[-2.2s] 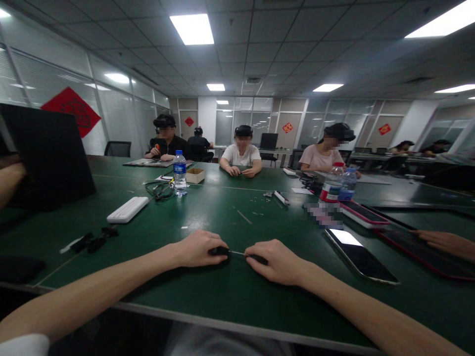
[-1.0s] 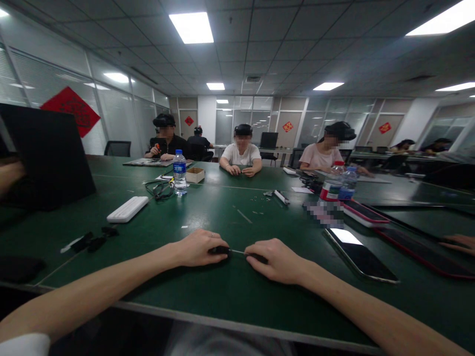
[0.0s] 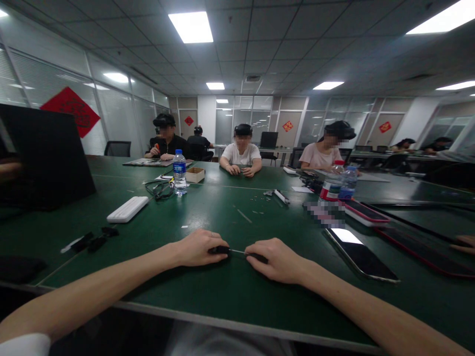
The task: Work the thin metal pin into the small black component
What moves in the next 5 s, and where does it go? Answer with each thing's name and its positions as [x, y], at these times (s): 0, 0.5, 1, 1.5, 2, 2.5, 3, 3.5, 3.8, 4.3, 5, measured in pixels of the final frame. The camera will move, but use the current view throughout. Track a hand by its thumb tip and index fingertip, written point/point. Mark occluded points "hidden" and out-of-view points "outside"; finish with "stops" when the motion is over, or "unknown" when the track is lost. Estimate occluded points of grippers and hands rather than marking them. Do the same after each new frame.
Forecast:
left hand: [225, 257]/[228, 250] [225, 258]/[229, 250] [226, 256]/[230, 248] [226, 257]/[230, 248] [227, 259]/[231, 250] [226, 264]/[234, 253] [226, 266]/[230, 257] [221, 263]/[226, 256] [221, 264]/[222, 259] [215, 261]/[225, 254] [219, 256]/[228, 245]

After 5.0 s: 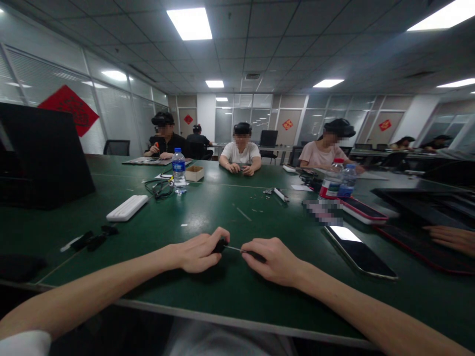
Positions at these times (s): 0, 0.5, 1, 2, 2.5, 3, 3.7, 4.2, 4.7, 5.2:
small black component: [220, 246] [219, 244] [219, 244] [220, 245] [220, 246] [220, 245] [221, 245] [221, 245] [218, 237] [219, 235]
thin metal pin tool with black handle: [243, 251] [245, 251] [245, 251] [245, 251] [245, 250] [246, 249] [247, 249] [246, 247] [245, 241] [245, 239]
left hand: [218, 254]/[227, 243] [219, 250]/[227, 245] [222, 250]/[230, 246] [226, 253]/[232, 245] [227, 253]/[232, 246] [227, 252]/[232, 245] [227, 250]/[231, 242] [226, 251]/[232, 240] [222, 241]/[228, 230] [223, 239]/[227, 229]
right hand: [245, 255]/[240, 253] [245, 254]/[241, 252] [245, 255]/[241, 253] [246, 254]/[241, 253] [246, 253]/[242, 252] [247, 253]/[243, 253] [246, 252]/[242, 252] [247, 251]/[241, 246] [247, 247]/[241, 236] [248, 244]/[241, 236]

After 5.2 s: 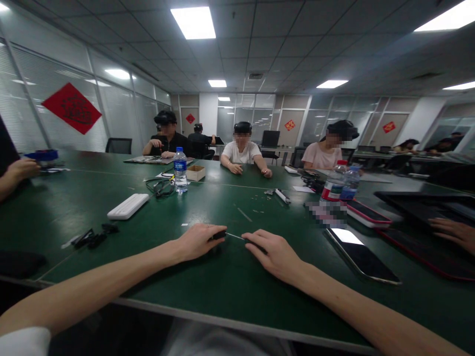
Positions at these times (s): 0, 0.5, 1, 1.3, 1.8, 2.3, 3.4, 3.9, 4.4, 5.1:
small black component: [219, 235] [219, 236] [221, 238] [221, 240] [223, 243] [224, 242] [226, 243] [228, 244] [226, 248] [227, 250]
thin metal pin tool with black handle: [246, 240] [246, 242] [246, 242] [246, 244] [247, 247] [246, 246] [251, 246] [250, 247] [249, 251] [250, 253]
left hand: [223, 240]/[228, 229] [223, 240]/[228, 231] [225, 242]/[230, 234] [226, 244]/[231, 237] [229, 247]/[233, 241] [231, 247]/[234, 243] [233, 248]/[238, 244] [233, 250]/[237, 245] [234, 251]/[239, 248] [234, 254]/[239, 250]
right hand: [248, 245]/[241, 237] [248, 245]/[240, 239] [248, 247]/[242, 242] [247, 247]/[243, 245] [247, 246]/[250, 252] [245, 245]/[252, 254] [252, 245]/[258, 254] [249, 247]/[255, 254] [248, 252]/[256, 255] [249, 255]/[256, 258]

